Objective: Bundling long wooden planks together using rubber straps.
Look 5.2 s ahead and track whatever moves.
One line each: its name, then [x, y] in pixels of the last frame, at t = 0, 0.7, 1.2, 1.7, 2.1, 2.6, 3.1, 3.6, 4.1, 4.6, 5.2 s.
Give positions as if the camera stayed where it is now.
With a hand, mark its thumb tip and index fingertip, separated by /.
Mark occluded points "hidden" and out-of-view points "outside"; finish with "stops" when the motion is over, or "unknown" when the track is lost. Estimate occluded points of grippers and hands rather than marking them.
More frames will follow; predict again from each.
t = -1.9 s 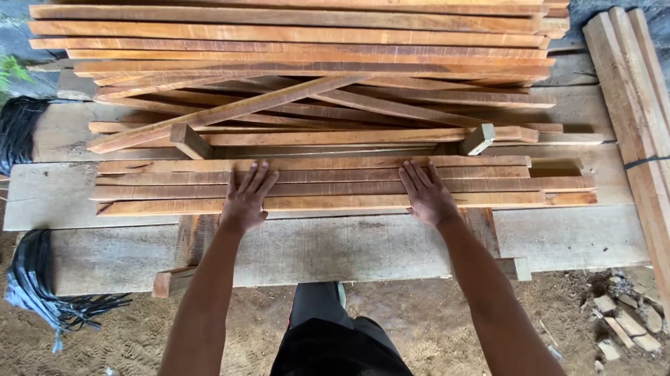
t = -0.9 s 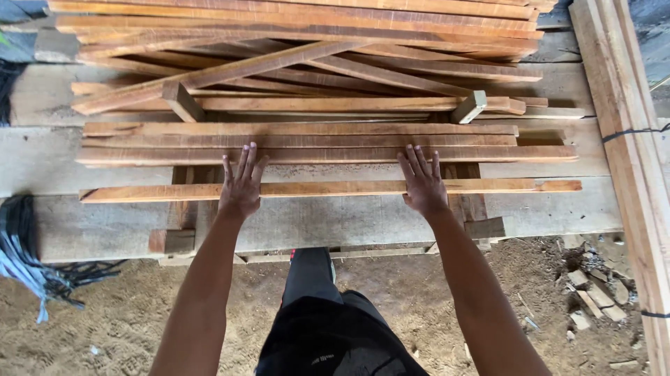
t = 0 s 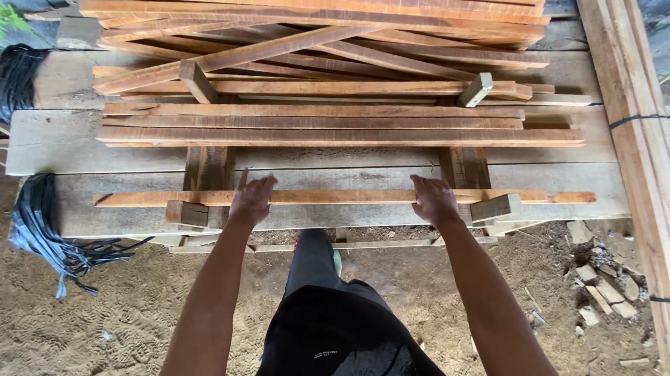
long reddish-brown wooden plank stack: [340, 137] [340, 137] [340, 137] [340, 137] [340, 137] [341, 140] [342, 141] [343, 145] stops
left hand: [264, 206]/[271, 184] [315, 211]/[312, 201] [283, 213]/[273, 200] [271, 212]/[256, 200] [279, 181]/[255, 201] [261, 137]/[264, 152] [262, 137]/[261, 149] [260, 144]/[259, 154] [260, 150]/[257, 158] [255, 149]/[224, 167] [259, 148]/[255, 148]
right hand: [416, 201]/[414, 177] [364, 211]/[367, 202] [393, 199]/[405, 201] [412, 184]/[429, 210] [410, 177]/[428, 204] [442, 135]/[435, 151] [440, 135]/[434, 149] [440, 137]/[435, 146] [442, 145]/[437, 152] [436, 146]/[428, 161] [409, 148]/[412, 140]

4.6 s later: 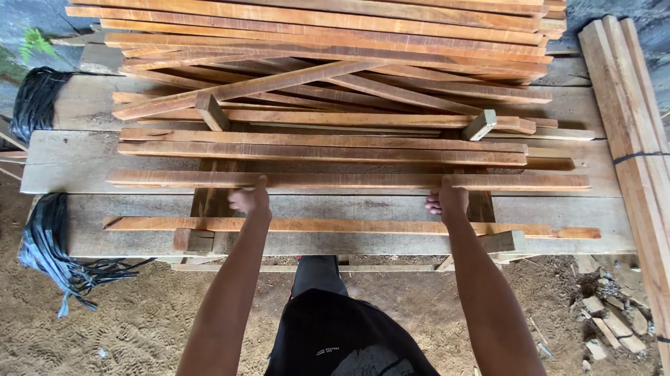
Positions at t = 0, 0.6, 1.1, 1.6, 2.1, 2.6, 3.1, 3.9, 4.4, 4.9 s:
long reddish-brown wooden plank stack: [348, 181] [349, 180] [346, 192] [345, 209] [344, 212] [352, 210] [347, 211] stops
left hand: [263, 175]/[232, 192] [267, 175]/[263, 174] [268, 185]/[264, 184] [262, 205]/[260, 205] [279, 215]/[258, 209] [313, 235]/[307, 207] [245, 234]/[240, 207] [265, 200]/[243, 209] [276, 163]/[273, 169] [266, 151]/[265, 160]
right hand: [443, 178]/[434, 192] [416, 180]/[419, 172] [417, 194]/[422, 190] [415, 209]/[415, 207] [409, 227]/[417, 215] [373, 237]/[370, 208] [439, 240]/[437, 214] [417, 205]/[428, 213] [427, 159]/[430, 172] [427, 152]/[423, 165]

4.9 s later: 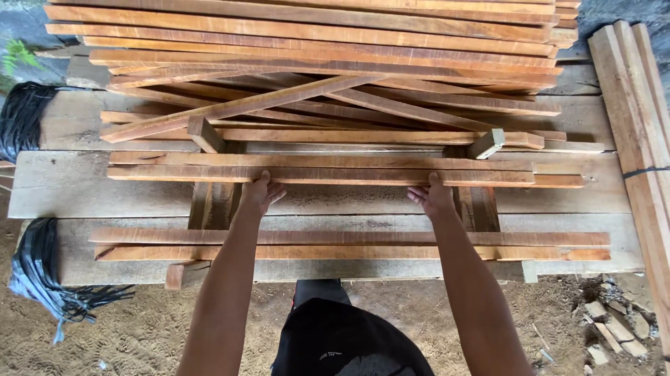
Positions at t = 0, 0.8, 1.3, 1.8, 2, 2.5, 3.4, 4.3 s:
brown wooden plank stack with a shorter top plank: [335, 175] [336, 189] [337, 193] [335, 194] [332, 192] [335, 202] [334, 231] [336, 226]
left hand: [265, 172]/[264, 179] [263, 185]/[263, 190] [265, 197]/[261, 210] [276, 190]/[271, 184] [273, 185]/[270, 181] [268, 196]/[267, 193] [294, 240]/[271, 226] [265, 263]/[264, 219]
right hand: [434, 173]/[430, 185] [434, 183]/[436, 190] [453, 189]/[465, 200] [407, 196]/[418, 184] [405, 193]/[414, 183] [407, 204]/[419, 194] [386, 255]/[406, 228] [427, 275]/[428, 226]

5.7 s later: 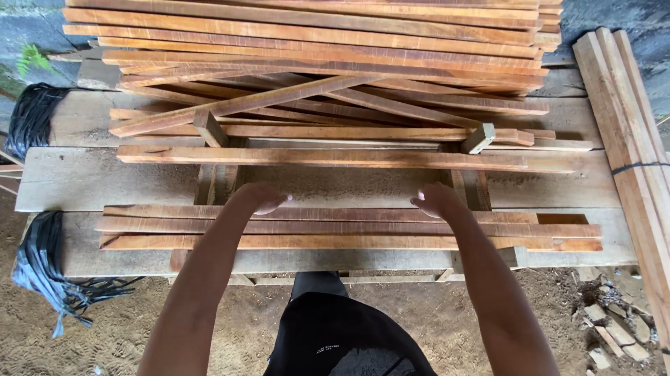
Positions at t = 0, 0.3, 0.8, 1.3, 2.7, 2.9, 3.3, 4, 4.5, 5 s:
light orange wooden plank stack with a cracked end: [334, 158] [330, 154] [332, 154] [333, 156] [330, 168] [329, 177] [330, 194] [330, 198] stops
left hand: [292, 196]/[278, 202] [277, 164]/[272, 150] [292, 148]/[269, 152] [280, 151]/[270, 153] [279, 160]/[269, 166] [278, 171]/[268, 174] [277, 190]/[266, 191] [283, 199]/[272, 196] [339, 208]/[332, 202] [326, 210]/[317, 205]
right hand: [412, 201]/[422, 200] [408, 170]/[411, 146] [391, 151]/[399, 151] [397, 149]/[399, 152] [396, 160]/[408, 168] [394, 170]/[407, 176] [398, 188]/[408, 193] [399, 202]/[414, 196] [343, 206]/[354, 202] [355, 213]/[365, 200]

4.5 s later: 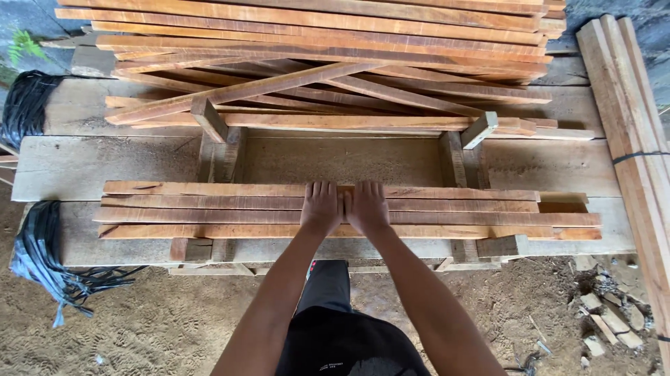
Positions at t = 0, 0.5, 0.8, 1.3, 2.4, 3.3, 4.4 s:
left hand: [342, 198]/[335, 191] [328, 199]/[320, 194] [269, 194]/[263, 185] [273, 193]/[260, 189] [287, 203]/[278, 177] [305, 239]/[299, 199] [467, 241]/[461, 196]
right hand: [346, 195]/[356, 191] [357, 202]/[367, 189] [429, 201]/[445, 189] [428, 199]/[446, 187] [421, 204]/[443, 181] [404, 242]/[420, 198] [487, 190]/[485, 180]

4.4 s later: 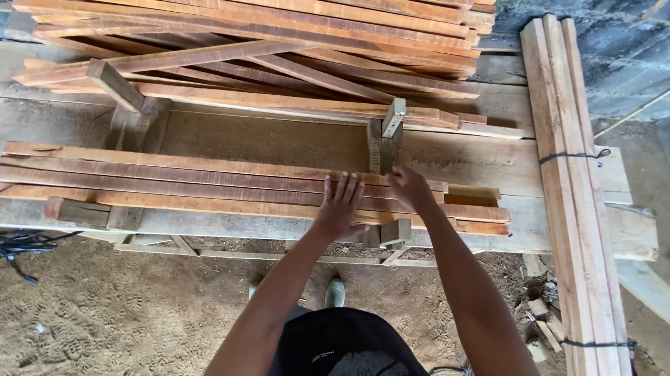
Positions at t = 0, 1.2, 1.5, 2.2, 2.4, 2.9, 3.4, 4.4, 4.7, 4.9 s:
left hand: [365, 229]/[361, 183] [378, 225]/[376, 183] [332, 230]/[333, 182] [209, 223]/[190, 167] [207, 221]/[188, 167] [205, 221]/[188, 168] [204, 220]/[185, 165] [71, 185]/[71, 156] [70, 184]/[72, 156] [55, 178]/[71, 159]
right hand: [387, 178]/[392, 169] [380, 182]/[387, 176] [382, 186]/[392, 176] [207, 187]/[243, 173] [207, 187]/[237, 169] [205, 184]/[236, 170] [201, 178]/[231, 166] [98, 176]/[136, 163] [102, 177]/[135, 161] [107, 177]/[136, 163]

